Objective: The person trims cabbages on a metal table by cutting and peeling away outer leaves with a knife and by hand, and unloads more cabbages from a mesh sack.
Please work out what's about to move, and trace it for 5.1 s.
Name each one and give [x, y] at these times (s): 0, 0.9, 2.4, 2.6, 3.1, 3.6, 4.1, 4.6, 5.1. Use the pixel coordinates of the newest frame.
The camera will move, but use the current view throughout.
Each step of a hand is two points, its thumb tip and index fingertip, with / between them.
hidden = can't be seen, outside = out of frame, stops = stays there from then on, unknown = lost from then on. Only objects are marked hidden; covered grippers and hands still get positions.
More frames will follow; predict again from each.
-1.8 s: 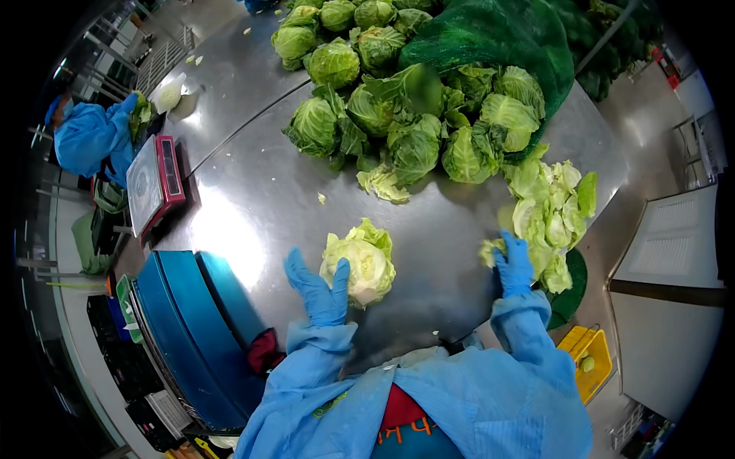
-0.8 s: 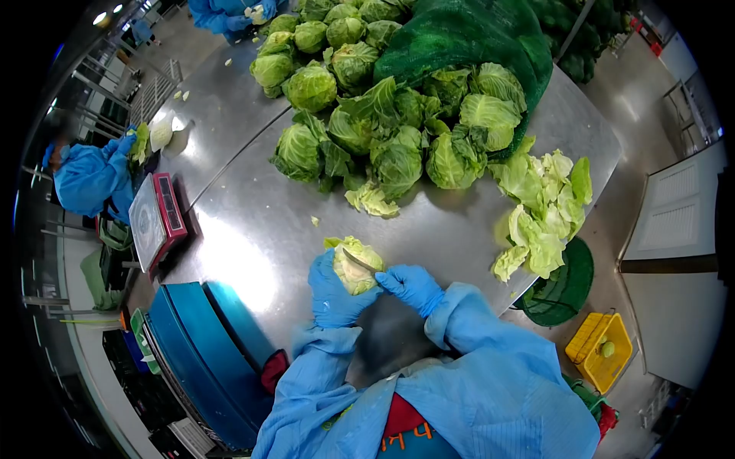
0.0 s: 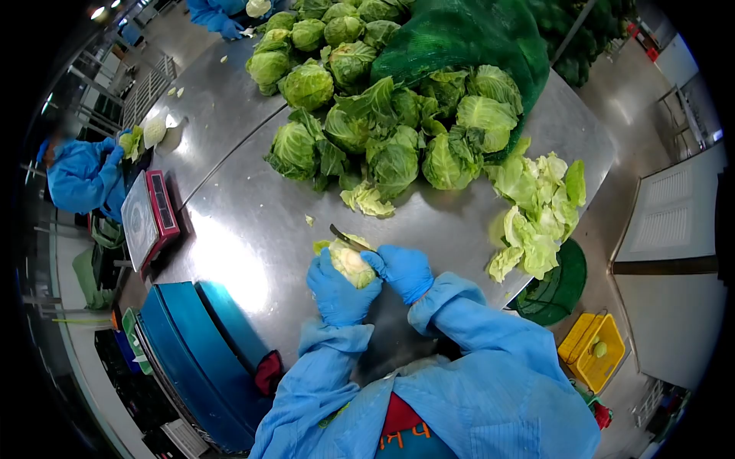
pale green cabbage head: [350, 263] [327, 298] [359, 275] [362, 283] [350, 285] [348, 280] [349, 280] [335, 296] [335, 308]
small curved knife: [355, 243] hidden [374, 245] [386, 223] [365, 285] [353, 265] [357, 244] [342, 270] [396, 234]
left hand: [377, 278]/[325, 250] [350, 327]/[297, 287] [391, 292]/[349, 253] [387, 304]/[347, 263] [373, 309]/[328, 267] [374, 298]/[328, 261] [378, 300]/[329, 262] [368, 302]/[325, 278] [354, 322]/[310, 288]
right hand: [364, 258]/[383, 263] [451, 240]/[456, 234] [386, 261]/[396, 264] [397, 233]/[402, 248] [376, 297]/[391, 295] [365, 274]/[385, 284] [360, 266]/[368, 252] [348, 290]/[350, 269] [390, 243]/[396, 241]

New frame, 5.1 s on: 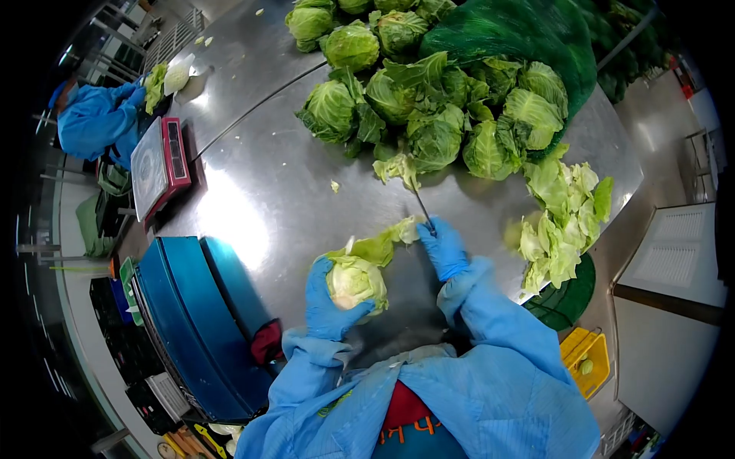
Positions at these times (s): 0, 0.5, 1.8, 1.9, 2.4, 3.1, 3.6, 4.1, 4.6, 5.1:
pale green cabbage head: [355, 285] [354, 283] [344, 284] [341, 286] [327, 311] [328, 317] [346, 294] [439, 270] [463, 260] [476, 260]
small curved knife: [425, 215] [364, 248] hidden hidden [345, 250] [335, 250] [519, 241] [497, 258] [466, 279] [465, 270]
bunch of green cabbage leaves: [370, 249] [370, 249] [370, 249] [370, 249] [370, 249] [337, 252] [505, 248] hidden hidden hidden
whitish cabbage leaf piece: [404, 231] [471, 211] stops
small green leaf scrap: hidden hidden [396, 288] [433, 260] hidden hidden hidden hidden hidden hidden
left hand: [373, 303]/[330, 260] [377, 290]/[333, 263] [348, 301]/[317, 258] [344, 298]/[316, 259] [305, 315]/[307, 295] [297, 325]/[322, 305] [326, 310]/[338, 268] [448, 299]/[415, 245] [473, 285]/[446, 231] [484, 282]/[470, 232]
right hand: [418, 223]/[423, 221] [361, 270]/[367, 262] [407, 280]/[407, 273] [440, 251]/[441, 243] [337, 288]/[346, 255] [347, 265]/[344, 247] [515, 256]/[525, 242] [552, 302]/[554, 292] [473, 295]/[481, 298] [495, 240]/[492, 259]

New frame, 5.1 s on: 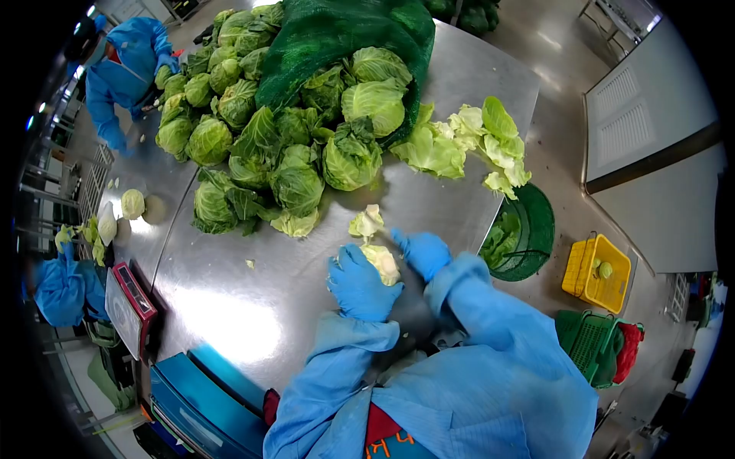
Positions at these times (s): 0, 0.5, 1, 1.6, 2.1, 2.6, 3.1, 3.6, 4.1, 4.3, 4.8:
pale green cabbage head: [376, 267] [360, 272] [361, 270] [356, 278] [357, 276] [364, 270] [357, 276] [349, 277] [337, 303] stops
small curved knife: [373, 280] [371, 272] [363, 258] [357, 231] [347, 243] [349, 235] [358, 238] [346, 236] [398, 218] [389, 234] [359, 284]
cream inner cabbage leaf: hidden hidden hidden hidden hidden hidden hidden [333, 256] [374, 256] [367, 261] [340, 260]
left hand: [398, 281]/[353, 248] [387, 291]/[333, 256] [385, 281]/[338, 253] [383, 296]/[338, 258] [384, 294]/[340, 255] [386, 290]/[340, 254] [380, 295]/[334, 258] [370, 296]/[323, 263] [358, 316]/[315, 287] [360, 326]/[314, 296] [357, 324]/[315, 289]
right hand: [391, 238]/[404, 253] [383, 282]/[395, 284] [374, 271]/[391, 275] [373, 262]/[364, 243] [369, 272]/[370, 258] [372, 258]/[371, 248] [360, 270]/[354, 249] [354, 259]/[355, 245] [404, 236]/[406, 223] [402, 244]/[399, 219] [355, 308]/[348, 294]

